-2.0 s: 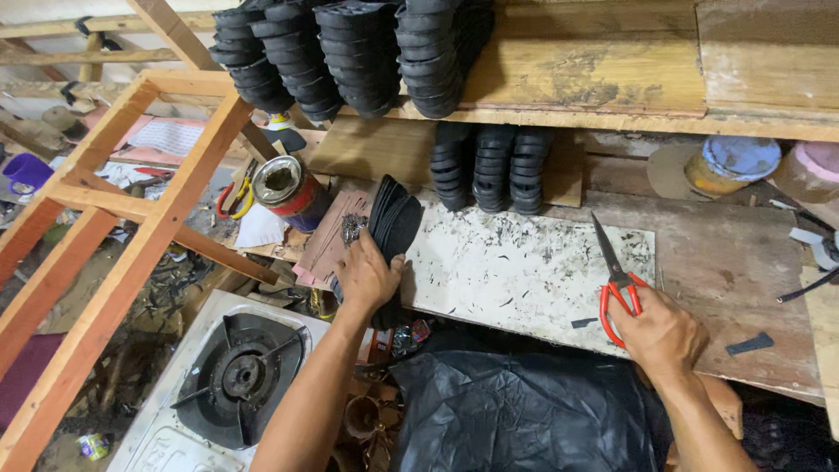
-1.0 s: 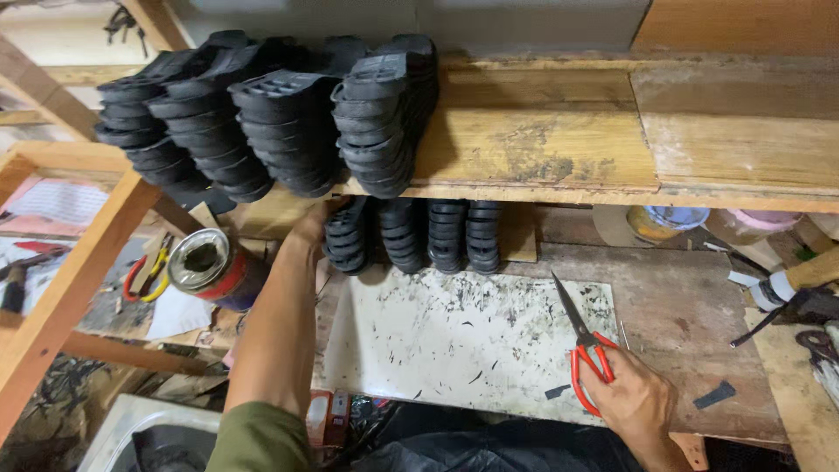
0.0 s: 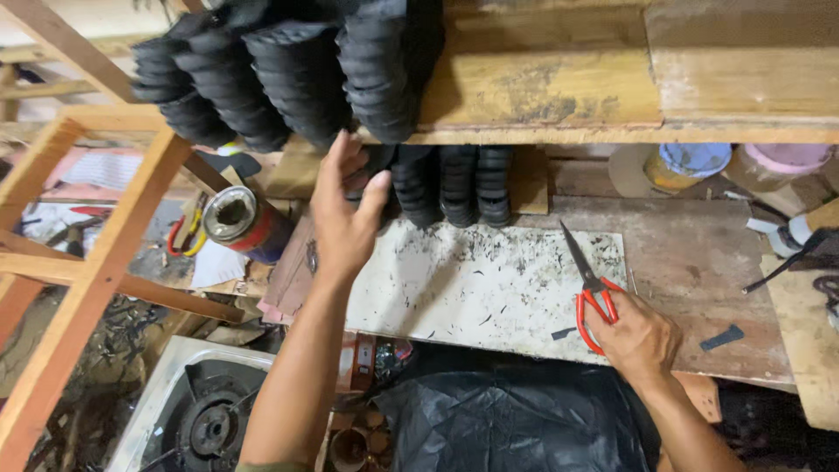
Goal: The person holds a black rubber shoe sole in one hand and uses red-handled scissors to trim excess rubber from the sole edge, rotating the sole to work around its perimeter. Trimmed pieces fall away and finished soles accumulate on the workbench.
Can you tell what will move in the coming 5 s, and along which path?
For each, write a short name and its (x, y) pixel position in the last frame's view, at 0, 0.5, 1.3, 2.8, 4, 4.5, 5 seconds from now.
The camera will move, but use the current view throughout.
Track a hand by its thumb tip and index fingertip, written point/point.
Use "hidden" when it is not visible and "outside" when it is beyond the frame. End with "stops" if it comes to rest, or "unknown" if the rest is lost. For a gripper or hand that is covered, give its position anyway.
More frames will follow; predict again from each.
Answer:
red-handled scissors: (591, 285) (582, 280) (577, 280) (584, 281) outside outside outside
stack of black rubber soles: (389, 68) (391, 77) (395, 136) (433, 265) (427, 285) stops
single black rubber sole: hidden hidden hidden hidden (441, 388) (469, 416) (479, 451)
left hand: (384, 178)/(344, 135) (421, 137)/(353, 90) (357, 148)/(390, 131) (436, 304)/(410, 287) (488, 453)/(473, 394) (475, 439)/(476, 409) (496, 468)/(486, 419)
right hand: (586, 304)/(606, 298) (575, 296)/(597, 290) (572, 296)/(590, 287) (577, 295)/(596, 286) outside outside outside

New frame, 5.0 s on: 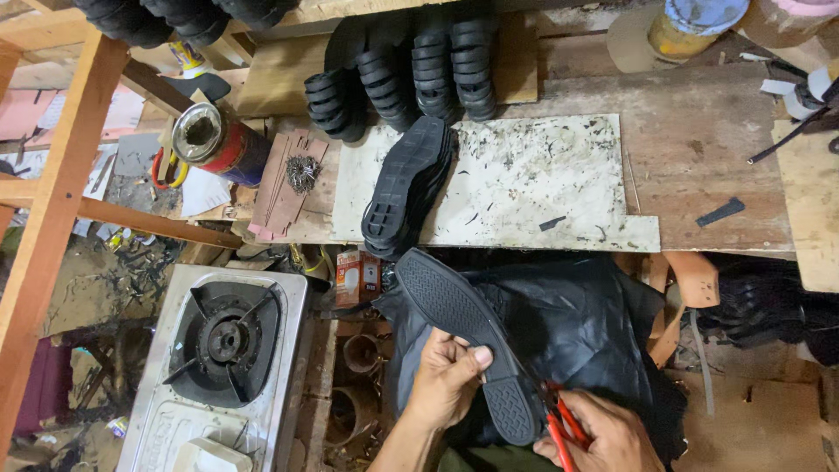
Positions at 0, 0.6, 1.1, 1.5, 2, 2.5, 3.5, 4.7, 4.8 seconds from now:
red-handled scissors: (549, 400) (550, 400) (552, 404) (540, 390) (533, 388) (539, 390) (537, 393) (561, 399) (564, 401)
single black rubber sole: (472, 338) (482, 350) (485, 361) (480, 357) (481, 363) (472, 360) (482, 377) (464, 373) (463, 374)
left hand: (487, 351)/(478, 310) (492, 366)/(485, 331) (473, 356)/(479, 335) (473, 349)/(466, 314) (478, 359)/(472, 320) (452, 341)/(457, 313) (468, 365)/(477, 338) (454, 367)/(465, 357) (453, 371)/(464, 359)
right hand: (543, 441)/(551, 389) (545, 436)/(552, 392) (554, 434)/(551, 404) (535, 434)/(547, 379) (523, 431)/(539, 376) (525, 433)/(541, 382) (528, 438)/(542, 388) (563, 459)/(565, 395) (567, 463)/(569, 398)

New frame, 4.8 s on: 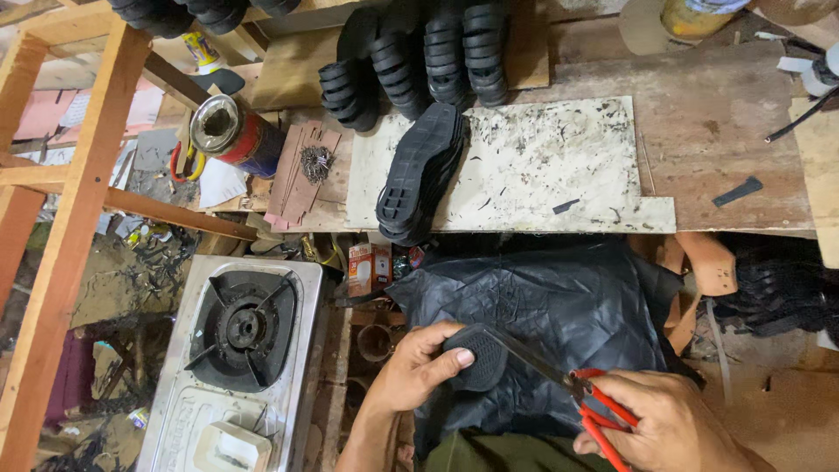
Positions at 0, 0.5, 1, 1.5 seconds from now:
red-handled scissors: (578, 385) (580, 387) (582, 389) (559, 371)
single black rubber sole: (477, 358) (480, 362) (484, 366) (480, 340)
left hand: (467, 355)/(478, 344) (470, 360)/(480, 348) (474, 365)/(483, 353) (461, 331)/(460, 316)
right hand: (582, 446)/(583, 382) (581, 445)/(585, 386) (596, 448)/(592, 397) (552, 420)/(564, 360)

